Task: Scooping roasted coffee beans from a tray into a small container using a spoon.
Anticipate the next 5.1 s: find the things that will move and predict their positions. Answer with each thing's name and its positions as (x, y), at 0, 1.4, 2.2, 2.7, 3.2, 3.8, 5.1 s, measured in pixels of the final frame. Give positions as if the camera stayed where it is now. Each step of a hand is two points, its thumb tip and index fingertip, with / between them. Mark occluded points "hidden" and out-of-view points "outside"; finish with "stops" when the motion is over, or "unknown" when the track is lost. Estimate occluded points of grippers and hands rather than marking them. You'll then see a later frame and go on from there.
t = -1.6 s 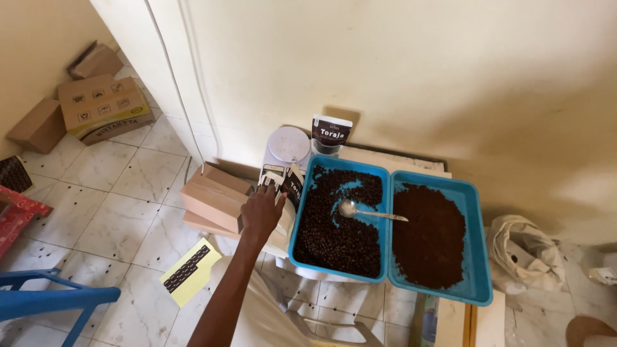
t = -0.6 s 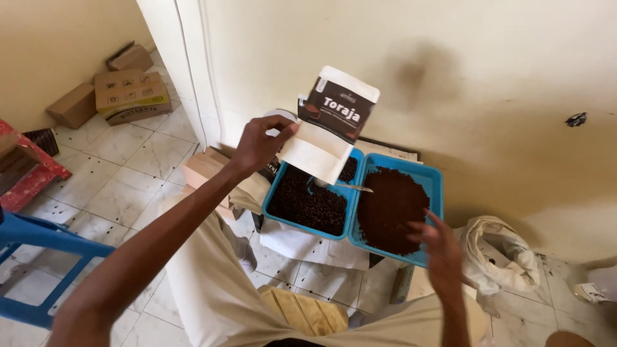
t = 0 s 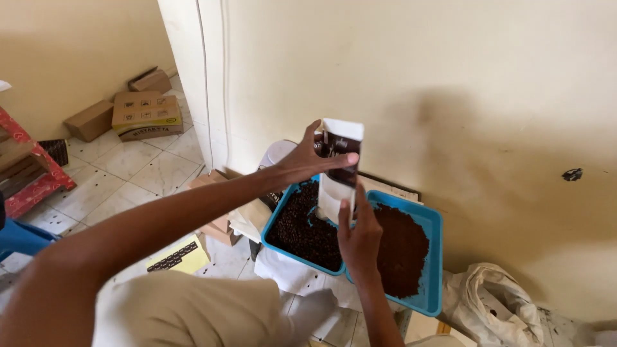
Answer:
brown and white Toraja coffee pouch: (338, 171) (325, 183) (286, 227) (292, 235) (285, 232) (286, 225) (279, 212)
metal spoon: hidden hidden (340, 218) (350, 214) (341, 208) (334, 214) (314, 200)
left hand: (355, 162)/(318, 127) (328, 204)/(333, 147) (292, 242)/(288, 224) (300, 249)/(295, 229) (291, 251)/(288, 223) (292, 243)/(287, 214) (294, 225)/(277, 200)
right hand: (346, 202)/(359, 182) (304, 213)/(324, 185) (357, 223)/(358, 216) (363, 212)/(362, 213) (353, 216)/(350, 213) (347, 215)/(343, 214) (326, 218)/(325, 204)

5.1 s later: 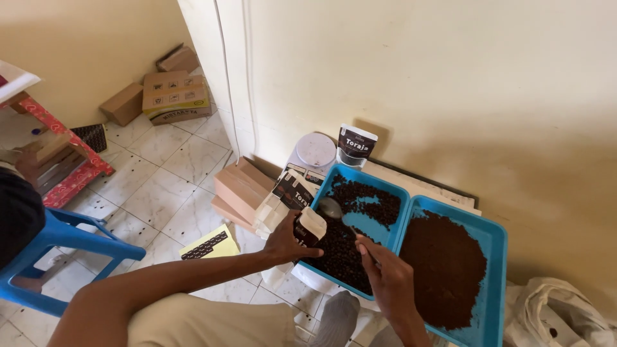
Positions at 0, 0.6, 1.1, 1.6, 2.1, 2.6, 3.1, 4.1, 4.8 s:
brown and white Toraja coffee pouch: (306, 232) (303, 247) (301, 245) (303, 237) (306, 239) (300, 241) (300, 248) (298, 242) (295, 242)
metal spoon: (347, 227) (383, 230) (371, 235) (379, 234) (381, 225) (347, 231) (389, 241) (369, 248) (371, 240)
left hand: (322, 252)/(303, 216) (316, 266)/(305, 229) (315, 265)/(304, 231) (315, 259)/(301, 224) (317, 263)/(300, 223) (311, 264)/(298, 225) (305, 270)/(300, 232) stops
right hand: (361, 254)/(360, 235) (391, 244)/(390, 234) (386, 244)/(381, 238) (396, 245)/(391, 238) (397, 240)/(394, 231) (356, 253)/(355, 237) (392, 248)/(388, 238) (380, 249)/(373, 244) (380, 247)/(375, 239)

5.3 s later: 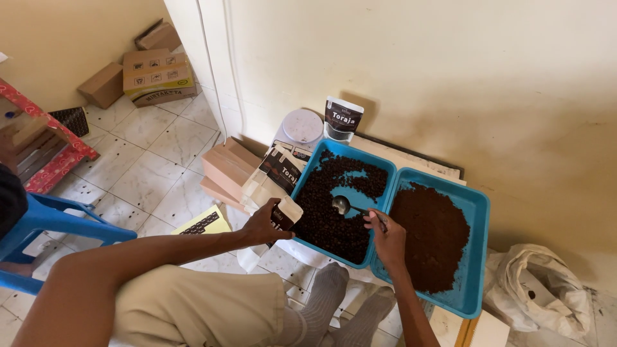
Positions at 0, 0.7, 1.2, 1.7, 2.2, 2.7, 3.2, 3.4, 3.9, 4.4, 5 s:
metal spoon: (358, 210) (372, 202) (340, 197) (370, 206) (360, 210) (369, 214) (366, 200) (329, 206) (369, 209) (361, 215) (372, 218)
left hand: (293, 238)/(284, 206) (300, 231)/(286, 197) (298, 229)/(283, 193) (299, 234)/(286, 198) stops
right hand: (373, 216)/(368, 211) (390, 209)/(385, 204) (348, 225)/(347, 206) (378, 218)/(375, 209) (372, 219)/(367, 212) (387, 221)/(382, 217) (384, 210)/(377, 205) (350, 220)/(346, 210) (374, 217)/(371, 208) (370, 219)/(366, 213) (392, 221)/(385, 218)

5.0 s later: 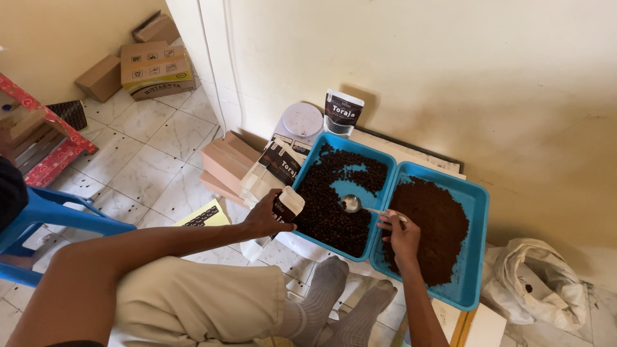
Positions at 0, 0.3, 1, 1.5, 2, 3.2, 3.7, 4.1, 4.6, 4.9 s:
metal spoon: (371, 210) (368, 208) (376, 211) (337, 198) (370, 196) (362, 203) (363, 205) (366, 205) (361, 205) (369, 208)
right hand: (392, 213)/(385, 210) (387, 211)/(381, 208) (397, 215)/(390, 211) (356, 207)/(350, 202) (378, 207)/(374, 199) (377, 214)/(372, 208) (379, 214)/(373, 209) (382, 214)/(377, 209) (375, 213)/(370, 208) (388, 216)/(382, 211)

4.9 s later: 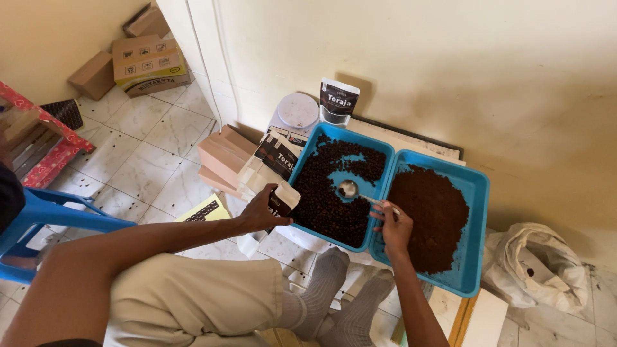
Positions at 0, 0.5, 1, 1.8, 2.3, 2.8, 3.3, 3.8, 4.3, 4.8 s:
brown and white Toraja coffee pouch: (281, 201) (282, 201) (282, 198) (281, 200) (282, 200) (280, 199) (280, 201) (281, 202) (287, 192) (279, 156)
metal spoon: (367, 199) (336, 186) (366, 190) (358, 197) (366, 191) (339, 186) (360, 196) stops
left hand: (291, 224)/(280, 188) (292, 222)/(281, 188) (292, 219)/(281, 187) (290, 222)/(280, 189) (292, 222)/(281, 188) (292, 222)/(279, 188) (290, 222)/(279, 191) (291, 223)/(280, 190) (301, 212)/(290, 176) (305, 174)/(291, 130)
right hand: (387, 205)/(381, 201) (355, 200)/(350, 193) (374, 202)/(370, 193) (374, 206)/(369, 200) (380, 200)/(375, 196) (349, 205)/(346, 192) (371, 203)/(366, 196) (377, 202)/(371, 197) (379, 199)/(374, 197) (374, 195)/(372, 194)

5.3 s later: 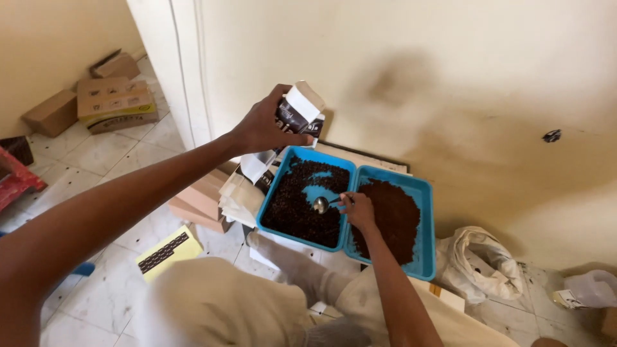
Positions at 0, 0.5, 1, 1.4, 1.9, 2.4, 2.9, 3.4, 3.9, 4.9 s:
brown and white Toraja coffee pouch: (284, 130) (295, 138) (298, 136) (298, 142) (293, 139) (300, 149) (310, 177) (301, 166) (291, 173) (298, 195)
metal spoon: (334, 201) (336, 201) (341, 205) (341, 203) (337, 205) (339, 204) (340, 207) (348, 199) (337, 198) (352, 205)
left hand: (313, 143)/(300, 95) (318, 153)/(311, 111) (318, 153)/(315, 114) (322, 161)/(319, 122) (315, 151)/(311, 113) (322, 161)/(317, 126) (339, 181)/(323, 154) (324, 168)/(310, 144) (314, 177)/(296, 150) (311, 209)/(298, 182)
right hand: (343, 194)/(343, 195) (348, 198)/(346, 198) (355, 202)/(352, 201) (356, 205)/(352, 205) (352, 201)/(348, 202) (357, 204)/(351, 205) (360, 206)/(354, 206) (361, 202)/(357, 199) (347, 202)/(343, 199) (371, 213)/(365, 211)

